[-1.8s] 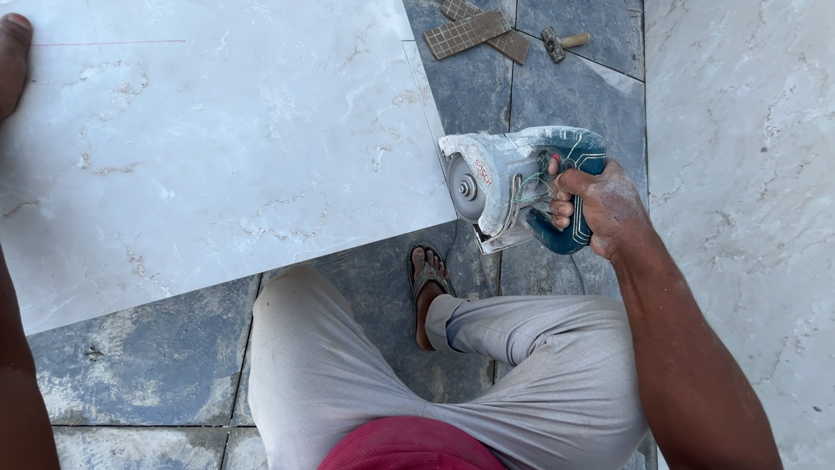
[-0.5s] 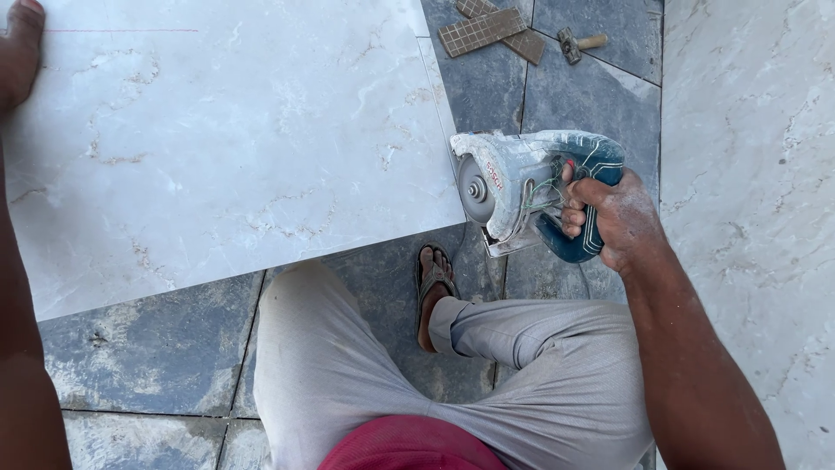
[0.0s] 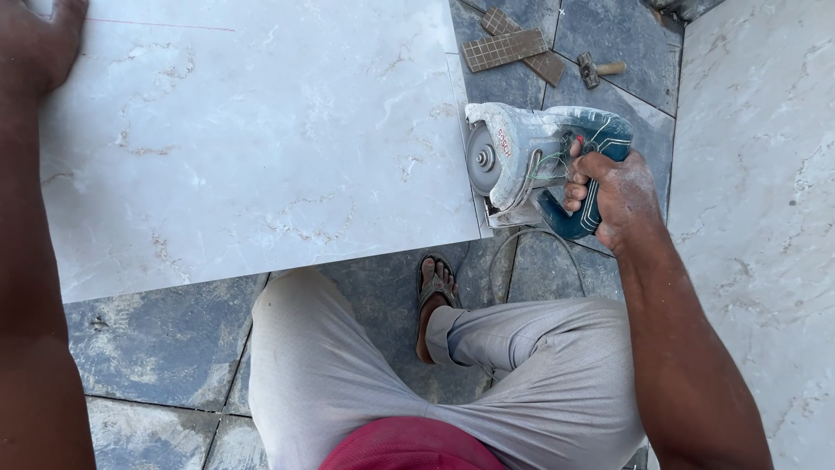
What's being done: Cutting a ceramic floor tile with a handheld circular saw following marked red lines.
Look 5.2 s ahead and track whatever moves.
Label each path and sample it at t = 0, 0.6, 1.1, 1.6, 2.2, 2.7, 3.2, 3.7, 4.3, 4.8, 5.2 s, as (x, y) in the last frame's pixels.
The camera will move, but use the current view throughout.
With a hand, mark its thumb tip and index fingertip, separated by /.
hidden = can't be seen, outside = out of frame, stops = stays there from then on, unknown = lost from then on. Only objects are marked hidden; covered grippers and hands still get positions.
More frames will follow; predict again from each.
dusty teal handheld circular saw: (543, 164) (541, 141) (545, 131) (542, 124) (541, 126) (542, 125) (541, 121) (541, 123) stops
left hand: (75, 5)/outside (100, 27)/(47, 10) (118, 46)/(60, 14) (110, 50)/outside (106, 46)/outside (106, 43)/outside (104, 44)/outside (106, 44)/outside (105, 41)/outside stops
right hand: (574, 166)/(573, 153) (573, 137)/(571, 129) (576, 126)/(576, 117) (573, 116)/(573, 109) (572, 119)/(572, 110) (571, 118)/(572, 109) (571, 113)/(572, 105) (569, 116)/(571, 107) (569, 115)/(569, 108) (571, 124)/(572, 115) (563, 119)/(563, 113)

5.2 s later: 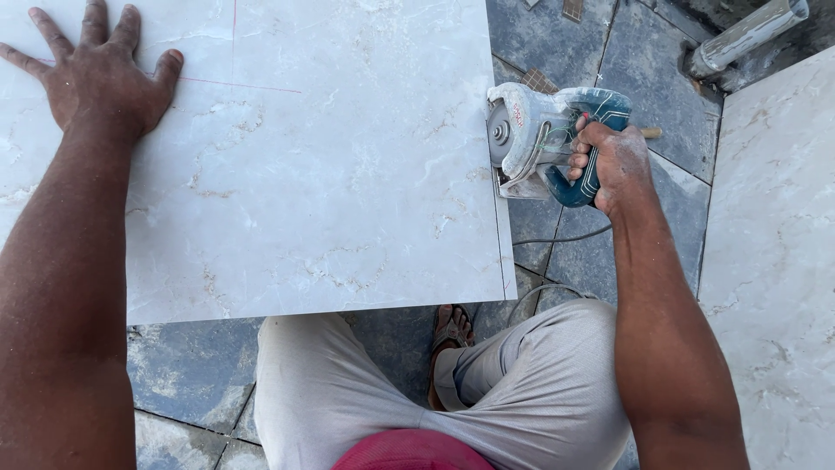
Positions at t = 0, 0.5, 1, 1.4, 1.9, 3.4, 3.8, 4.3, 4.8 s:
dusty teal handheld circular saw: (553, 140) (553, 141) (552, 140) (550, 140) (554, 139) (548, 145) (548, 150) (553, 153) (553, 157)
left hand: (171, 59)/(122, 7) (170, 55)/(120, 3) (169, 54)/(120, 0) (168, 52)/outside (172, 54)/(124, 0) (164, 45)/outside (167, 46)/outside (167, 43)/(118, 14) (164, 36)/(118, 22)
right hand: (579, 133)/(579, 127) (580, 133)/(580, 128) (578, 133)/(577, 127) (575, 135)/(577, 128) (579, 133)/(580, 126) (576, 139)/(576, 131) (577, 145)/(577, 136) (582, 149)/(581, 141) (584, 152)/(583, 145)

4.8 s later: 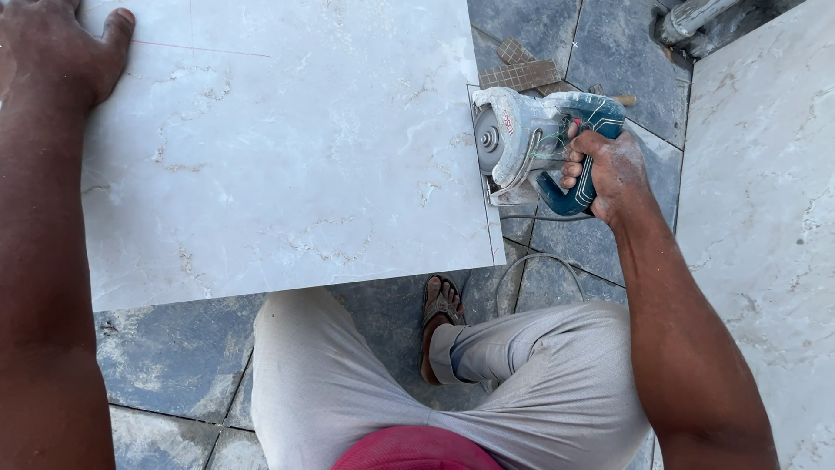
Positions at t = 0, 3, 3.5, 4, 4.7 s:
dusty teal handheld circular saw: (541, 146) (535, 185) (532, 184) (534, 201) (556, 213)
right hand: (572, 141)/(571, 134) (565, 189)/(563, 177) (567, 187)/(552, 168) (570, 204)/(552, 184) (588, 215)/(570, 194)

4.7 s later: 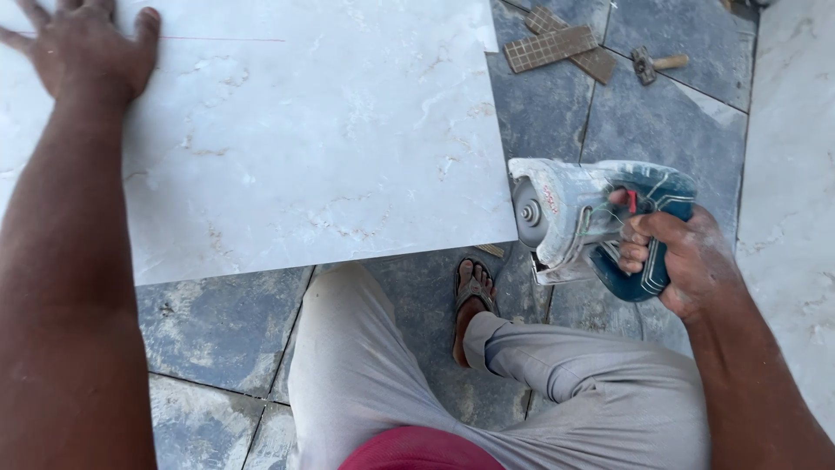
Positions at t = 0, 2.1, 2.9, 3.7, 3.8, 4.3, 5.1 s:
dusty teal handheld circular saw: (596, 222) (745, 130) outside outside outside outside outside
left hand: (144, 17)/outside (154, 107)/outside outside outside stops
right hand: (632, 226)/(613, 203) outside outside outside outside outside outside

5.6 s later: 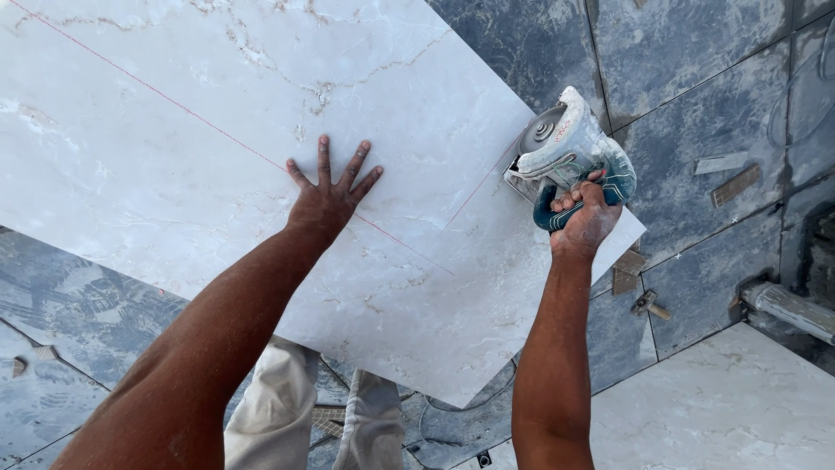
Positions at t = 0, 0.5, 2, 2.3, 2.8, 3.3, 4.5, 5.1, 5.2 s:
dusty teal handheld circular saw: (571, 159) (574, 150) (558, 167) (553, 173) (547, 179) (539, 181) (539, 200) (531, 206) (531, 207)
left hand: (323, 202)/(379, 168) (322, 202)/(379, 168) (322, 210)/(377, 167) (320, 207)/(377, 165) (319, 198)/(373, 159) (317, 199)/(370, 154) (329, 192)/(377, 152) stops
right hand: (583, 184)/(593, 175) (589, 177)/(600, 169) (573, 193)/(584, 184) (568, 198)/(579, 190) (563, 204)/(573, 197) (553, 210)/(562, 202) (533, 215)/(541, 207) (527, 226)/(537, 218) (527, 226)/(537, 219)

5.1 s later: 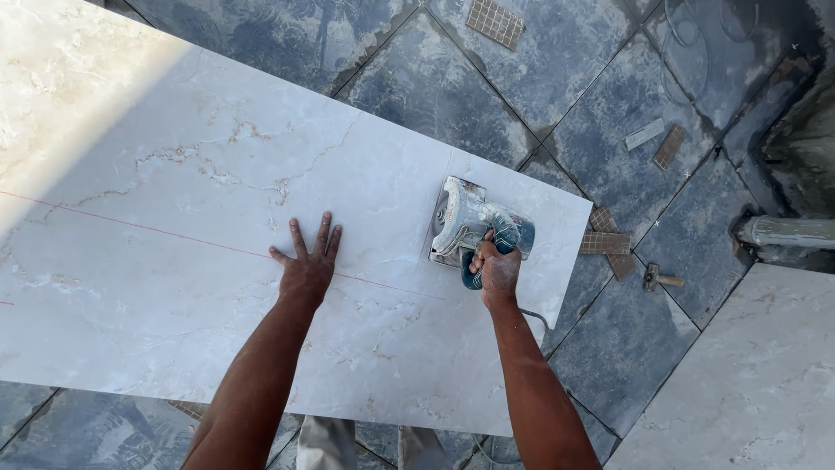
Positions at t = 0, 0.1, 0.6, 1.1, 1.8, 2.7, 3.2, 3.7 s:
dusty teal handheld circular saw: (476, 228) (477, 229) (474, 234) (471, 242) (467, 251) (463, 263) (461, 269) (458, 275)
right hand: (480, 245)/(485, 236) (480, 246)/(486, 237) (477, 250)/(482, 242) (475, 260)/(479, 251) (471, 270)/(476, 262) (465, 285)/(472, 274) (463, 292)/(468, 282) (460, 298)/(465, 289)

